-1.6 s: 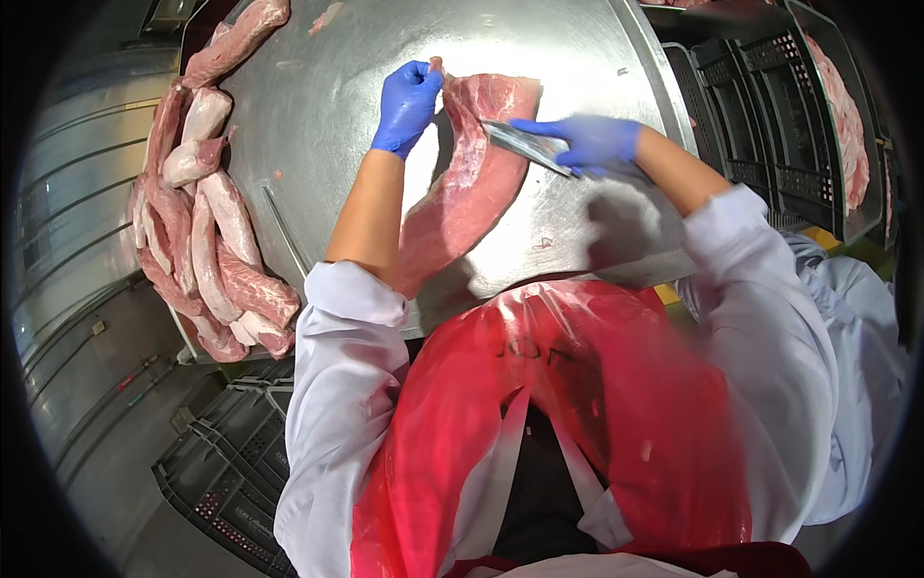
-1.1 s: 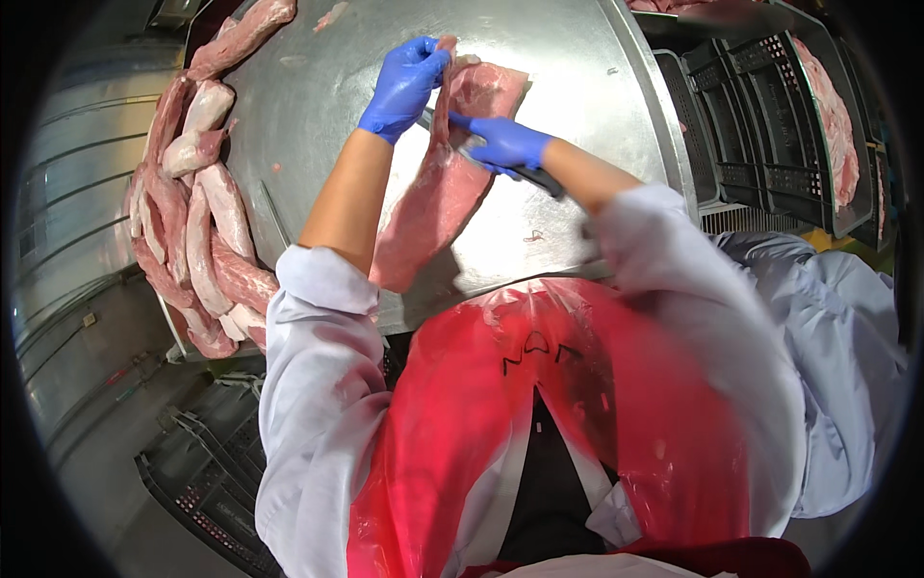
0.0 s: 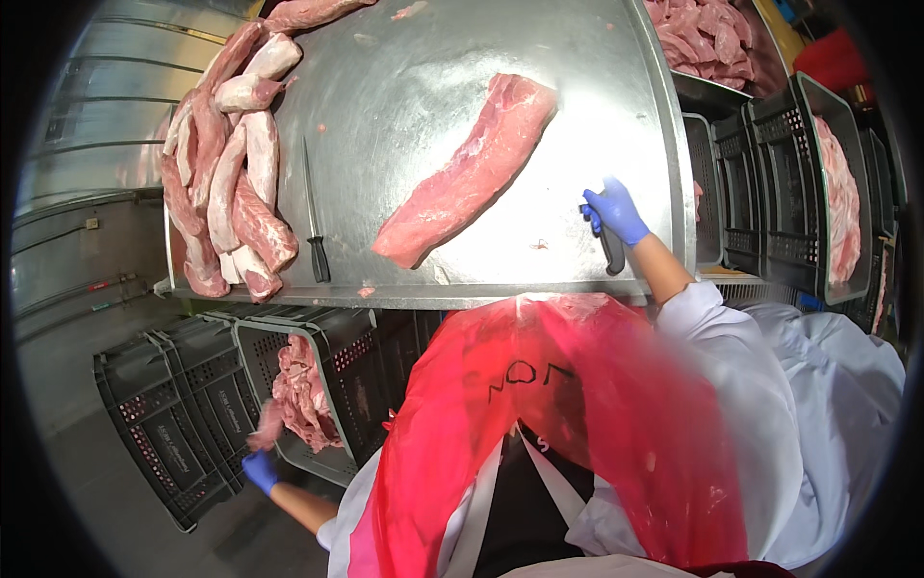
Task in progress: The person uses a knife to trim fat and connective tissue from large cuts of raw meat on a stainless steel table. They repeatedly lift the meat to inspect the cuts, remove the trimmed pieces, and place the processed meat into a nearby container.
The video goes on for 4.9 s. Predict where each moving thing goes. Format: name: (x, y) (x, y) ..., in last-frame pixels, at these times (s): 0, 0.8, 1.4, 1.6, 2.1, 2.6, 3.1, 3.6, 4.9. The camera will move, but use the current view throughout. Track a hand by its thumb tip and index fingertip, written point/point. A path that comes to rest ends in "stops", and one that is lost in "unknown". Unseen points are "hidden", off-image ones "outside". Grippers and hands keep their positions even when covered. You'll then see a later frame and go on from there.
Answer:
large pork loin: (469, 173) (461, 142) (512, 132) (507, 136) (506, 134) stops
black-handled butcher knife: (596, 202) (659, 224) (813, 167) (757, 155) (653, 186) (601, 166) (587, 151) (644, 177) (555, 142)
left hand: (243, 440)/(244, 439) (436, 150)/(455, 133) (526, 161)/(522, 142) (548, 160)/(549, 140) (595, 134)/(592, 132) (594, 130)/(592, 126) (597, 101)/(595, 100) (584, 131)/(564, 125) (560, 78)/(564, 87)
right hand: (583, 195)/(589, 151) (646, 234)/(674, 200) (822, 124)/(848, 103) (756, 143)/(787, 121) (645, 195)/(679, 166) (594, 172)/(616, 134) (580, 161)/(593, 122) (633, 183)/(664, 156) (551, 153)/(554, 109)

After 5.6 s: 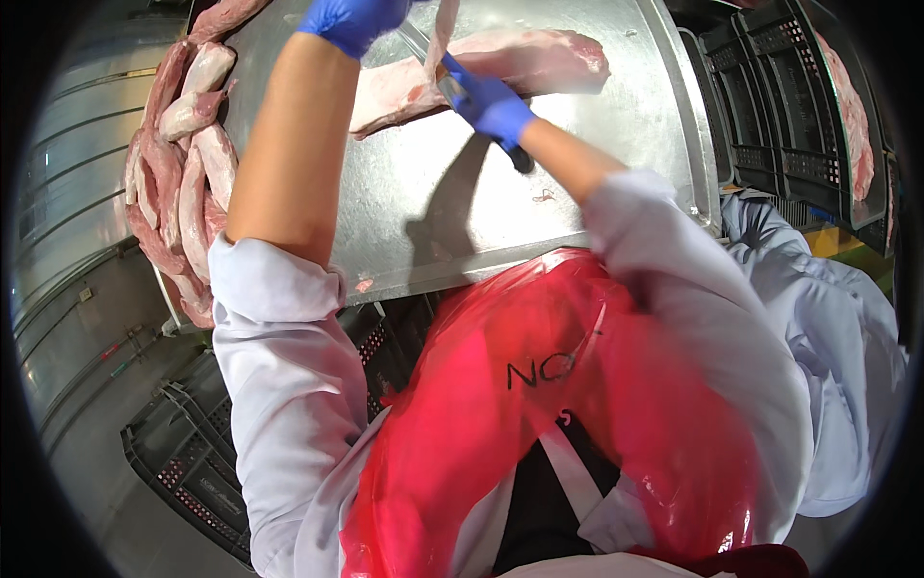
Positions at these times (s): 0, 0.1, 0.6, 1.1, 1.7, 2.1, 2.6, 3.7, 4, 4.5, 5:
large pork loin: (479, 66) (479, 66) (479, 66) (479, 66) (479, 66) (479, 66) (479, 66) (479, 66) (479, 66) (465, 103) (492, 98)
black-handled butcher knife: (459, 94) (455, 105) (417, 145) (353, 168) (391, 115) (368, 130) (428, 89) (585, 52) (571, 134) (546, 106) (596, 80)
long pink meat strip: (443, 26) (418, 29) (282, 94) (174, 161) (278, 478) hidden hidden hidden hidden hidden hidden
left hand: outside outside (228, 1)/(237, 22) (64, 258)/(69, 245) (228, 528)/(225, 524) (264, 418)/(255, 418) (352, 140)/(345, 150) (265, 366)/(255, 366) (345, 140)/(319, 116) (440, 146)/(417, 105) (507, 34)/(486, 31)
right hand: (467, 108)/(453, 61) (465, 118)/(448, 71) (418, 153)/(408, 106) (356, 185)/(342, 148) (404, 119)/(374, 101) (363, 136)/(352, 121) (420, 86)/(396, 45) (584, 62)/(599, 19) (572, 139)/(584, 93) (544, 115)/(553, 70) (583, 75)/(604, 34)

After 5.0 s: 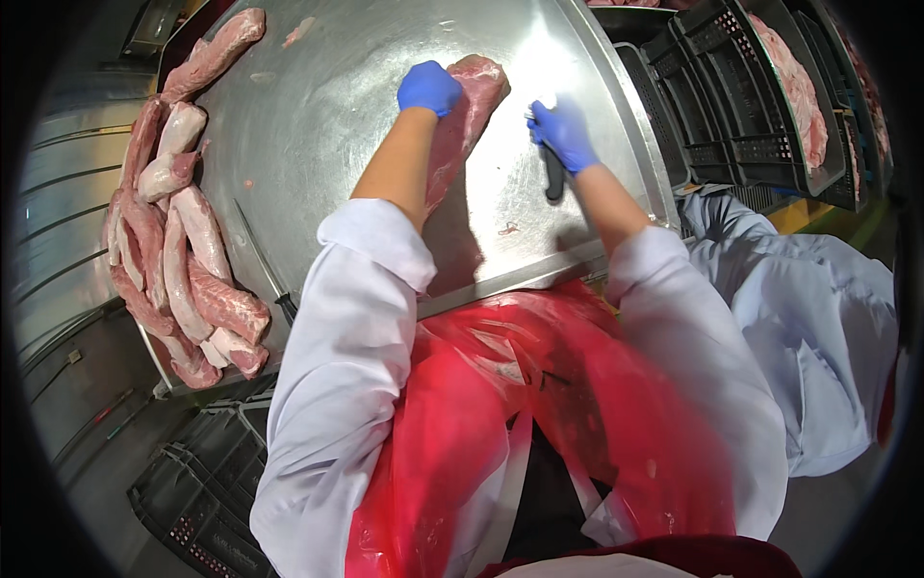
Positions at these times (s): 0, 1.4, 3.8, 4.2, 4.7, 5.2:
large pork loin: (450, 142) (402, 170) stops
black-handled butcher knife: (544, 113) (480, 181) (331, 290) (611, 142) (599, 125) (562, 124)
wide strip of fat and meat: hidden (396, 98) hidden (395, 281) (451, 206) (474, 232)
left hand: (459, 79)/(439, 78) (384, 63)/(386, 66) unknown
right hand: (532, 110)/(548, 67) (488, 192)/(463, 151) (337, 294)/(311, 256) (595, 159)/(606, 136) (593, 143)/(597, 116) (552, 128)/(547, 95)

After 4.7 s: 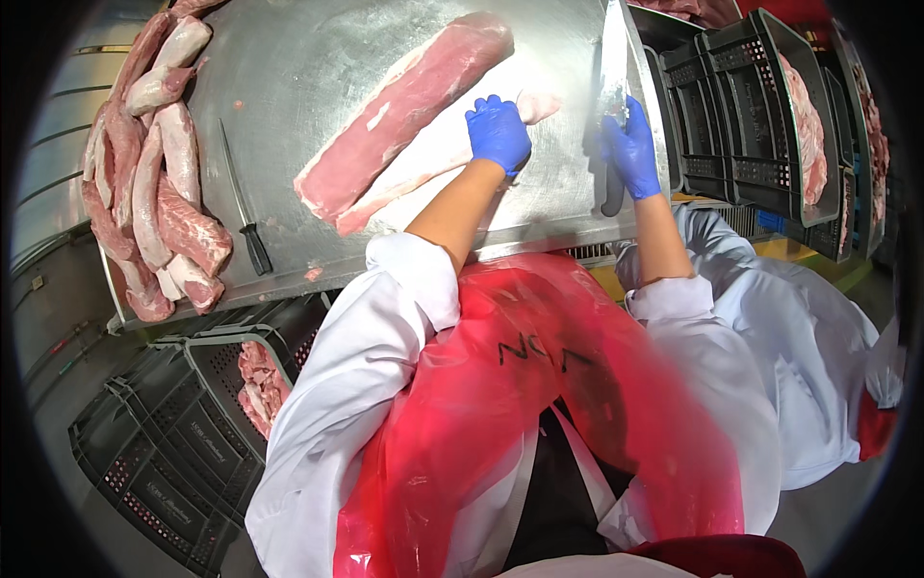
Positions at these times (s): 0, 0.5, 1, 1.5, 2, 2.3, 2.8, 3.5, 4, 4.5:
large pork loin: (401, 108) (401, 108) (380, 90) (358, 74) (358, 74) (358, 74) (358, 74) (364, 51) (428, 115) (459, 128)
black-handled butcher knife: (614, 104) (578, 93) (442, 40) (415, 166) (382, 199) (432, 208) (406, 195) (722, 44) (533, 32) (550, 26)
wide strip of fat and meat: (445, 156) (466, 182) (451, 179) (420, 188) (445, 175) (487, 174) (487, 174) (692, 110) hidden hidden
small pink meat scrap: hidden hidden hidden hidden (368, 200) (308, 203) hidden hidden hidden hidden
left hand: (518, 126)/(506, 115) (456, 215)/(456, 182) (358, 207)/(345, 174) (366, 219)/(360, 214) (371, 215)/(376, 204) (309, 219)/(312, 209) (221, 402)/(214, 416) (386, 54)/(346, 28) (474, 111)/(440, 75) (461, 57)/(449, 57)
right hand: (604, 119)/(613, 97) (568, 94)/(569, 63) (422, 39)/(411, 15) (429, 173)/(401, 142) (418, 204)/(375, 187) (464, 211)/(418, 194) (435, 195)/(401, 175) (720, 72)/(728, 35) (546, 39)/outside (537, 36)/(570, 7)

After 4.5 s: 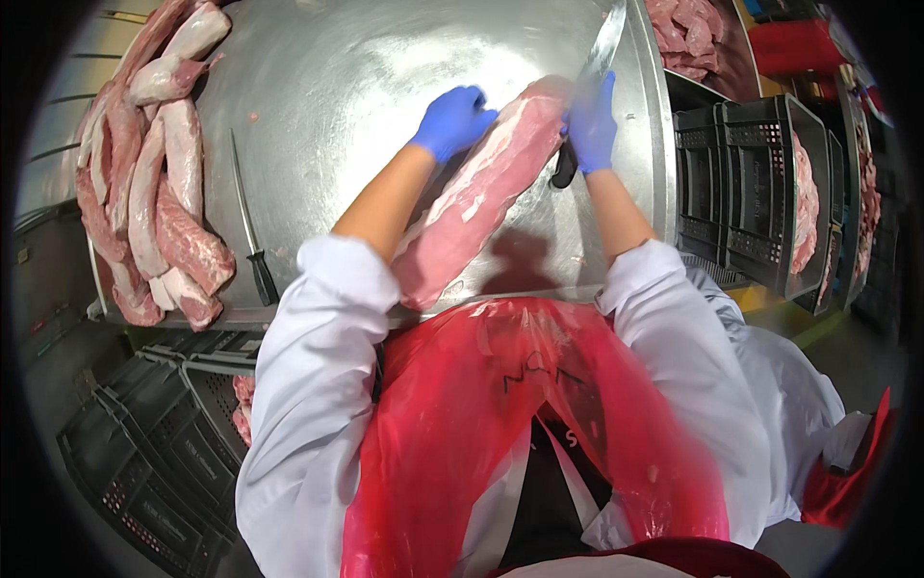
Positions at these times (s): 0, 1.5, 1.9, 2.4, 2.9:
black-handled butcher knife: (588, 94) (534, 180) (583, 205) (525, 135) (542, 155)
long fatty meat strip: hidden hidden (480, 74) (500, 70) (521, 87)
left hand: (497, 115)/(482, 110) (558, 75)/(552, 75) (481, 46)/(481, 43) (514, 71)/(517, 67) (540, 68)/(546, 61)
right hand: (573, 103)/(610, 76) (531, 166)/(563, 128) (574, 225)/(592, 177) (527, 129)/(544, 86) (537, 156)/(532, 108)

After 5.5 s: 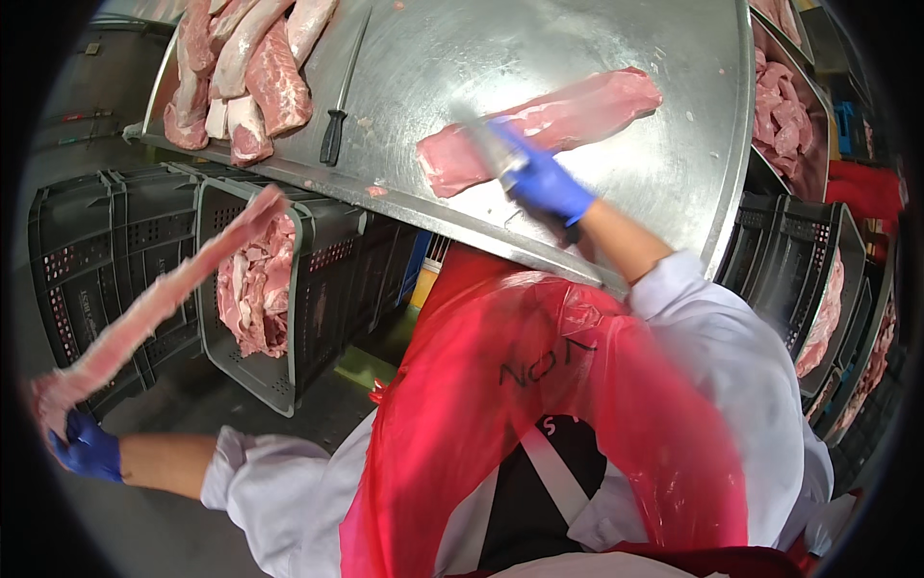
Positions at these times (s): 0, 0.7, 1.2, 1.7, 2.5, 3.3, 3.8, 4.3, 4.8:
black-handled butcher knife: (515, 171) (602, 165) (628, 165) (573, 135) (554, 282) (537, 191) (498, 191) (461, 238) (633, 109)
thin strip of connective tissue: hidden hidden hidden hidden hidden (525, 102) (505, 96) (364, 136) hidden
left hand: (57, 428)/(50, 406) (392, 149)/(379, 121) (577, 101)/(568, 96) (582, 53)/(579, 54) (268, 188)/(255, 165) (537, 85)/(532, 87) (527, 66)/(523, 71) (279, 125)/(283, 127) (315, 174)/(307, 145)
right hand: (510, 160)/(503, 118) (609, 189)/(615, 144) (624, 161)/(644, 126) (574, 128)/(580, 92) (570, 288)/(575, 237) (533, 181)/(546, 141) (500, 201)/(510, 157) (470, 228)/(474, 186) (629, 107)/(655, 91)

